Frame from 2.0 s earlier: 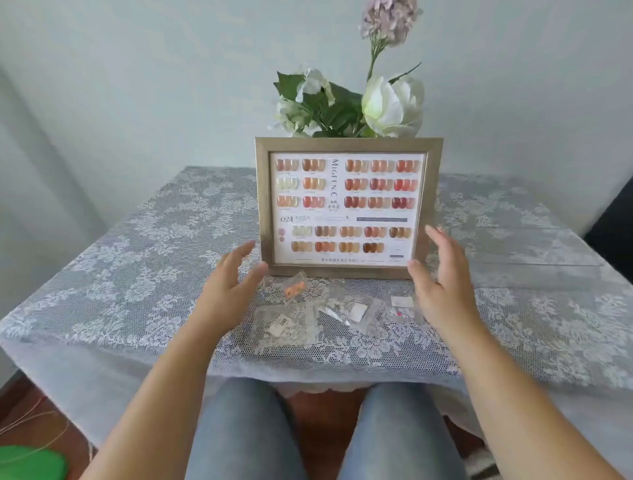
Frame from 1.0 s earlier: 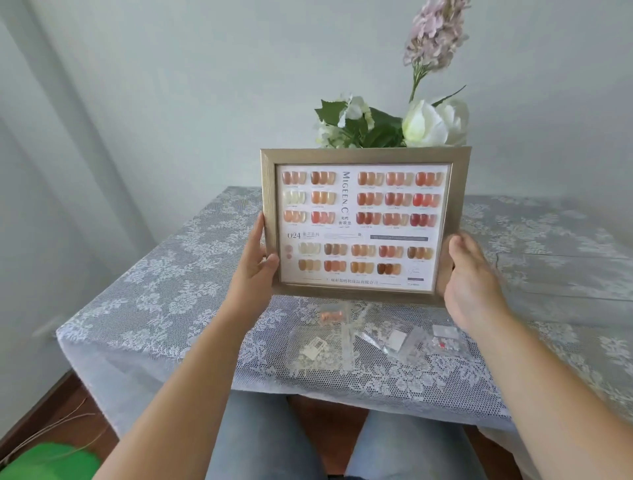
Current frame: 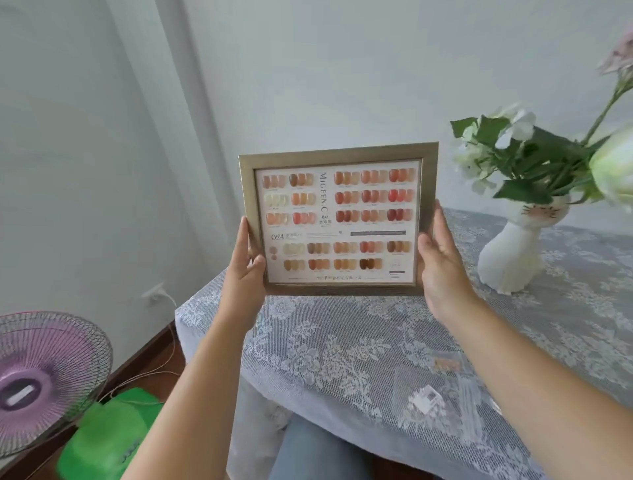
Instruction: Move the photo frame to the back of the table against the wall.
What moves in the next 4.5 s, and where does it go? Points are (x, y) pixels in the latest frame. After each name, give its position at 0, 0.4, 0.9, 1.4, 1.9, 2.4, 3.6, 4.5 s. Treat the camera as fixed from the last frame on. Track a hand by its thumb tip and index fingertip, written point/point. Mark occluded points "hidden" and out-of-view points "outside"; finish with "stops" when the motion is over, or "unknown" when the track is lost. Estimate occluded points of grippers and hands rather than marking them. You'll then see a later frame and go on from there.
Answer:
gold photo frame with nail color chart: (339, 222) (355, 180) (366, 172) (379, 161) (383, 168) (384, 172) (363, 159) (364, 174)
left hand: (258, 255)/(246, 217) (294, 208)/(287, 180) (315, 198)/(311, 167) (331, 191)/(328, 157) (335, 196)/(336, 164) (333, 199)/(334, 168) (315, 183)/(312, 153) (315, 194)/(313, 169)
right hand: (419, 233)/(433, 200) (413, 191)/(427, 163) (397, 193)/(428, 164) (409, 178)/(435, 152) (413, 185)/(435, 157) (416, 185)/(443, 164) (393, 173)/(419, 152) (399, 182)/(420, 167)

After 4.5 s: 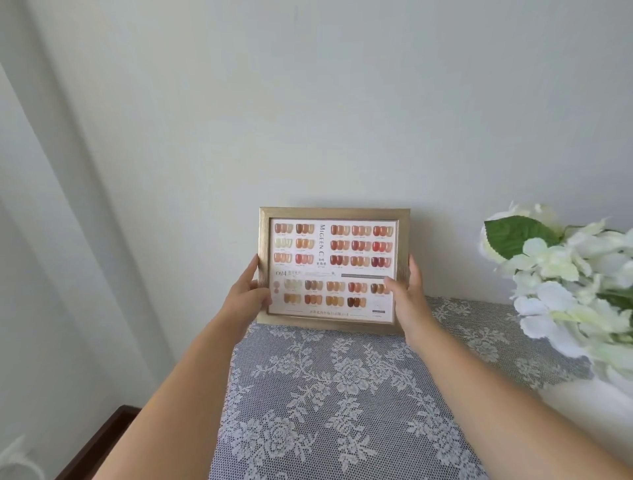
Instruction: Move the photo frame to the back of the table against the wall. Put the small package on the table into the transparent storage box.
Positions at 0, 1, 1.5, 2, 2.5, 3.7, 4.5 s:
gold photo frame with nail color chart: (333, 270) (342, 281) (343, 282) (338, 280) stops
left hand: (265, 301)/(257, 260) (269, 314)/(263, 270) (275, 322)/(261, 268) (283, 321)/(254, 281) (335, 419)/(314, 357) outside outside
right hand: (383, 278)/(405, 254) (393, 293)/(416, 268) (394, 292)/(419, 265) (405, 316)/(427, 282) (457, 410)/(454, 354) outside unknown

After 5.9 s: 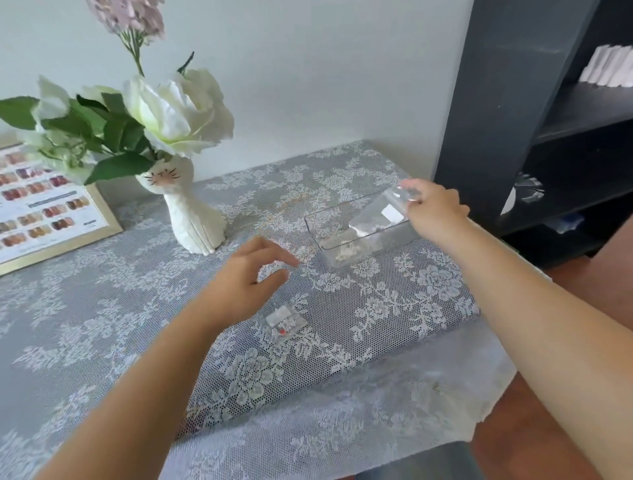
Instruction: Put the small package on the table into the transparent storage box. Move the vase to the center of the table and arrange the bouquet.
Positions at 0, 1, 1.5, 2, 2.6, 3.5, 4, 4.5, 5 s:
small packet of orange pieces: hidden (161, 352) (156, 347) (293, 252) (335, 227) hidden hidden (322, 241) (322, 241)
clear packet of silver pieces: (381, 214) (371, 238) (371, 238) (371, 238) (371, 238) hidden hidden hidden hidden
small labeled packet of pink charms: (285, 322) (265, 315) (271, 326) (373, 233) (395, 213) (364, 233) hidden hidden hidden
left hand: (285, 273)/(297, 265) (174, 360)/(176, 330) (174, 347)/(166, 343) (294, 256)/(291, 255) (332, 221)/(338, 219) (236, 223)/(244, 218) (160, 200)/(143, 195) (200, 227)/(188, 202) (196, 228)/(184, 199)
right hand: (418, 203)/(397, 182) (248, 329)/(264, 291) (255, 321)/(253, 284) (363, 230)/(369, 203) (404, 197)/(387, 205) (337, 188)/(323, 192) (216, 228)/(218, 198) (188, 253)/(203, 201) (187, 250)/(203, 208)

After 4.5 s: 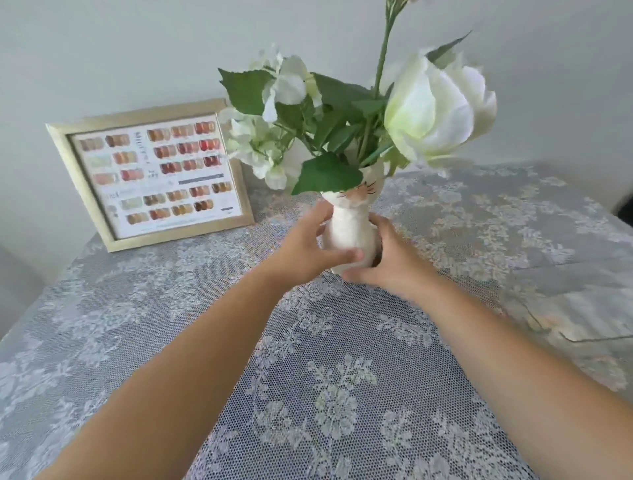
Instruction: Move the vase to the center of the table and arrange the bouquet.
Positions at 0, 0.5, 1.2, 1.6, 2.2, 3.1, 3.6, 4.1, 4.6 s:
white cat vase with bouquet: (350, 198) (349, 197) (341, 186) (323, 142) (332, 147) (327, 126) stops
left hand: (362, 251)/(346, 214) (361, 254)/(350, 212) (335, 248)/(327, 200) (324, 204)/(319, 160) (329, 201)/(325, 162) (305, 130)/(286, 104) (311, 89)/(285, 65) (309, 81)/(282, 79) (311, 80)/(291, 33)
right hand: (338, 278)/(359, 214) (342, 276)/(357, 222) (346, 251)/(350, 203) (332, 207)/(336, 167) (337, 202)/(341, 166) (376, 115)/(411, 65) (349, 84)/(369, 22) (348, 74)/(363, 22) (339, 85)/(353, 27)

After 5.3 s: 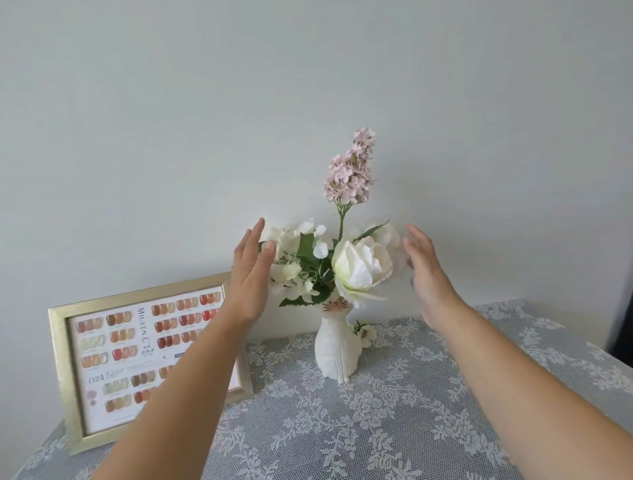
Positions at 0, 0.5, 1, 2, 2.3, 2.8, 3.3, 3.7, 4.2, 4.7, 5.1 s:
small white flower sprig: (366, 335) (366, 335) (366, 335) (366, 335) (366, 335) (366, 335) (366, 335) (365, 332) (364, 330) (412, 245) (357, 193)
left hand: (271, 241)/(263, 218) (296, 235)/(311, 241) (282, 223)/(290, 206) (361, 284)/(305, 240) (374, 273)/(313, 236) (376, 280)/(308, 239) (356, 305)/(311, 245) (354, 311)/(312, 248) (351, 313)/(308, 249) (355, 306)/(310, 243) (342, 298)/(303, 246)
right hand: (403, 237)/(404, 223) (373, 241)/(367, 224) (386, 220)/(375, 226) (350, 218)/(357, 213) (342, 219)/(341, 200) (342, 225)/(350, 213) (399, 245)/(391, 245) (360, 334)/(356, 319) (359, 326)/(360, 323) (414, 230)/(410, 225) (350, 198)/(341, 192)

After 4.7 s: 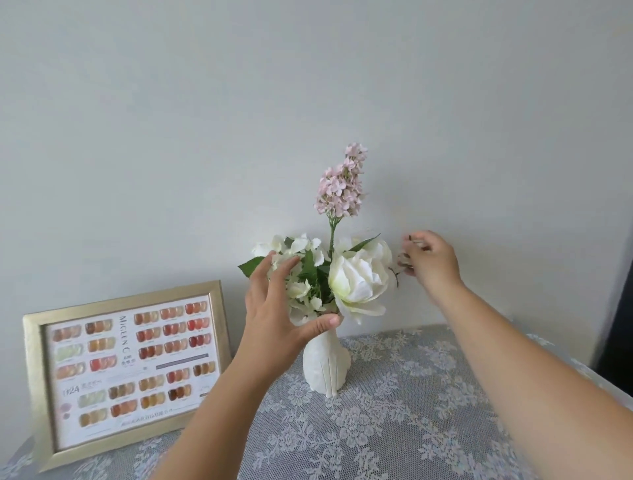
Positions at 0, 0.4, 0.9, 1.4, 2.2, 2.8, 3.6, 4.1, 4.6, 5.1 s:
small white flower sprig: (404, 259) (347, 207) (299, 261) (298, 246) (314, 233) (319, 200) (327, 244) (325, 253) (339, 242) (339, 242)
left hand: (345, 321)/(301, 255) (331, 313)/(294, 258) (307, 312)/(274, 271) (306, 312)/(274, 271) (305, 314)/(275, 273) (309, 315)/(276, 271) (313, 305)/(280, 262) (316, 302)/(286, 260) (278, 284)/(260, 254) (261, 267)/(283, 266)
right hand: (406, 243)/(402, 238) (343, 211)/(333, 204) (332, 246)/(291, 246) (319, 257)/(291, 239) (319, 218)/(316, 214) (343, 188)/(344, 180) (335, 237)/(327, 240) (334, 240)/(322, 242) (383, 200)/(372, 196) (363, 309)/(392, 244)

